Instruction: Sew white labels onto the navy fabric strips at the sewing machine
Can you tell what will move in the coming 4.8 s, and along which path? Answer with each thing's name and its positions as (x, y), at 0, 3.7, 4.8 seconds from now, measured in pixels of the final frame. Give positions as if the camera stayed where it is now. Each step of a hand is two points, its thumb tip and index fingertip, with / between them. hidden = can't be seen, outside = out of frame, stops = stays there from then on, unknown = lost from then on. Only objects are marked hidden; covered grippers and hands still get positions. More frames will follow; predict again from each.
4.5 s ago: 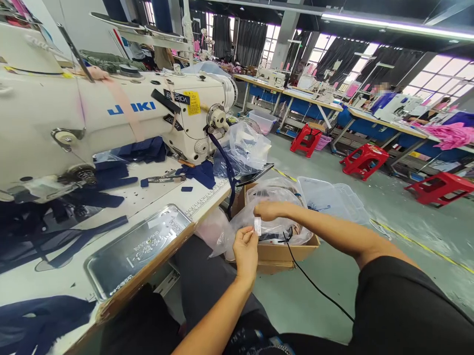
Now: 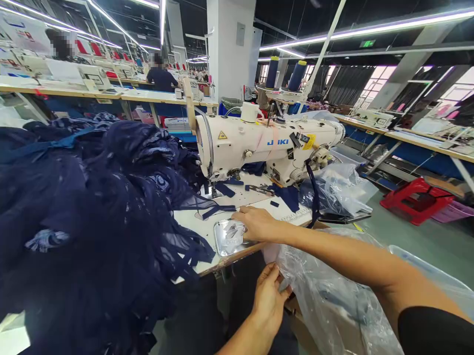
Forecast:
clear plastic bag: (333, 296) (371, 268) (319, 266)
left hand: (282, 262)/(277, 268) (332, 260)/(336, 264) unknown

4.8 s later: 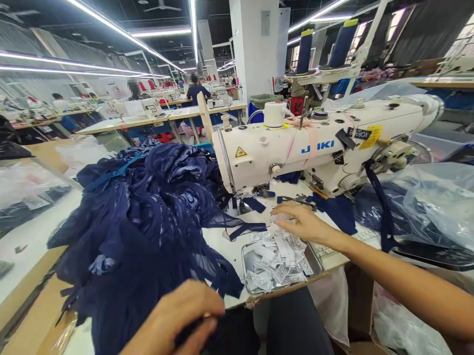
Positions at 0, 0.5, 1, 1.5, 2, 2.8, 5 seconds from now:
navy fabric strip: (248, 229) (252, 222) (226, 213) (223, 229) (230, 224) (222, 227) (241, 215)
white label: hidden hidden hidden (271, 229) (262, 229) (228, 223) hidden
right hand: (275, 222)/(270, 219) (275, 217)/(269, 218) (284, 209)/(280, 209) (275, 223)/(273, 224) (265, 219)/(272, 218) (233, 223)/(237, 223) unknown

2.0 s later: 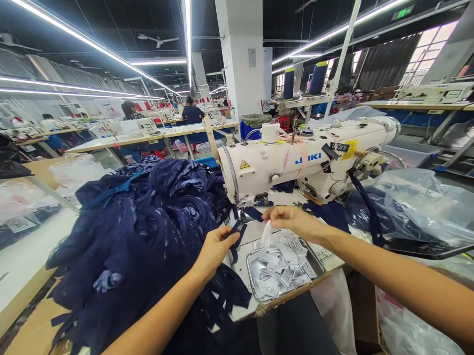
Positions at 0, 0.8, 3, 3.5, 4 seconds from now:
navy fabric strip: (236, 231) (229, 234) (243, 224) (245, 229) (247, 234)
white label: (267, 234) (234, 230) hidden hidden hidden
left hand: (242, 234)/(242, 237) (238, 236)/(239, 236) (249, 240)/(252, 247) unknown
right hand: (269, 224)/(275, 223) (238, 230)/(242, 230) unknown

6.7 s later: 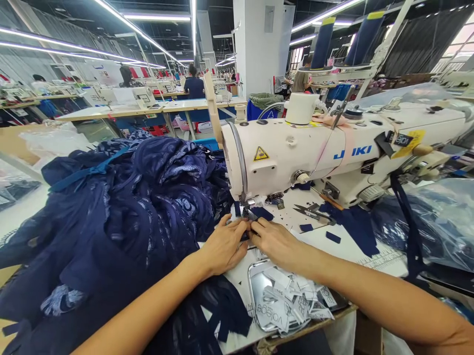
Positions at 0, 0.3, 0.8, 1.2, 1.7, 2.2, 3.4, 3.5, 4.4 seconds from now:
navy fabric strip: (246, 234) (240, 237) (250, 224) (251, 223) (251, 219) (249, 214) (246, 216) stops
left hand: (245, 242)/(250, 233) (233, 253)/(234, 243) (248, 235)/(253, 237) (250, 234)/(255, 234) (251, 230)/(254, 232) (258, 232)/(256, 225) (235, 233)/(247, 224) (235, 232)/(248, 225) (232, 229)/(247, 222)
right hand: (260, 242)/(251, 238) (260, 241)/(251, 237) (266, 221)/(252, 219) (267, 220)/(251, 216) (267, 217)/(251, 213) (261, 216)/(249, 212) (258, 224)/(250, 225) (259, 225)/(250, 224) (255, 227)/(249, 220)

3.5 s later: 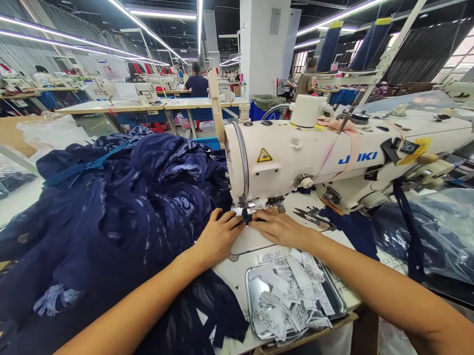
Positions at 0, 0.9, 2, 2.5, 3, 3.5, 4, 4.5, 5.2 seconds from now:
navy fabric strip: (246, 217) (244, 214) (236, 211) (239, 209) (236, 206) hidden hidden hidden hidden
navy fabric strip: hidden hidden hidden hidden hidden (226, 302) (218, 292) (237, 247) (255, 231)
left hand: (233, 234)/(247, 227) (230, 231)/(246, 224) (233, 215)/(239, 212) (233, 215)/(239, 211) (234, 211)/(238, 210) (225, 238)/(228, 240) (197, 274)/(212, 274) (224, 247)/(231, 239) (252, 221)/(251, 226)
right hand: (258, 228)/(249, 226) (254, 230)/(248, 222) (272, 226)/(266, 230) (266, 229)/(261, 233) (262, 229)/(256, 232) (272, 217)/(264, 219) (262, 258)/(252, 259) (270, 243)/(269, 249) (293, 227)/(295, 227)

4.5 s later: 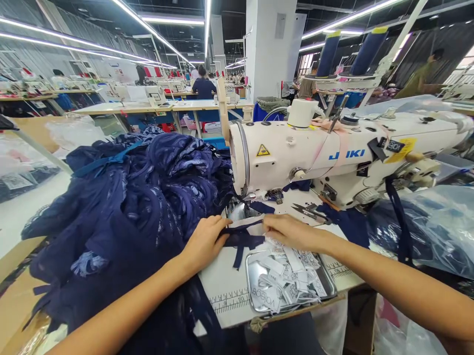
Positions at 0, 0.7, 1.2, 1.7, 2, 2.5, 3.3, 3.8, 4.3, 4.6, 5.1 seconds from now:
navy fabric strip: (238, 235) (254, 217) (241, 224) (236, 229) (234, 231) (236, 232) (247, 214) (245, 221) (247, 225) stops
white label: hidden (283, 223) (251, 227) (241, 215) (242, 219) (245, 224) (241, 206) (240, 210) (239, 214) (246, 218) (241, 213)
small navy fabric tab: hidden hidden hidden hidden hidden (270, 204) (270, 204) (266, 213) (253, 207) (249, 206) (249, 206)
left hand: (227, 233)/(233, 227) (251, 208)/(251, 213) (257, 223)/(250, 225) (251, 221)/(244, 224) (248, 225)/(243, 224) (247, 230)/(244, 231) (247, 222)/(244, 227) (244, 226)/(240, 231) (244, 227)/(242, 232) (250, 233)/(249, 235) (251, 233)/(247, 236)
right hand: (268, 231)/(267, 236) (288, 215)/(291, 216) (255, 216)/(258, 217) (245, 215)/(247, 217) (243, 219)/(248, 221) (250, 224)/(251, 224) (280, 197)/(277, 194) (264, 224)/(268, 220) (258, 215)/(258, 219) (255, 219)/(254, 222) (255, 219)/(252, 220)

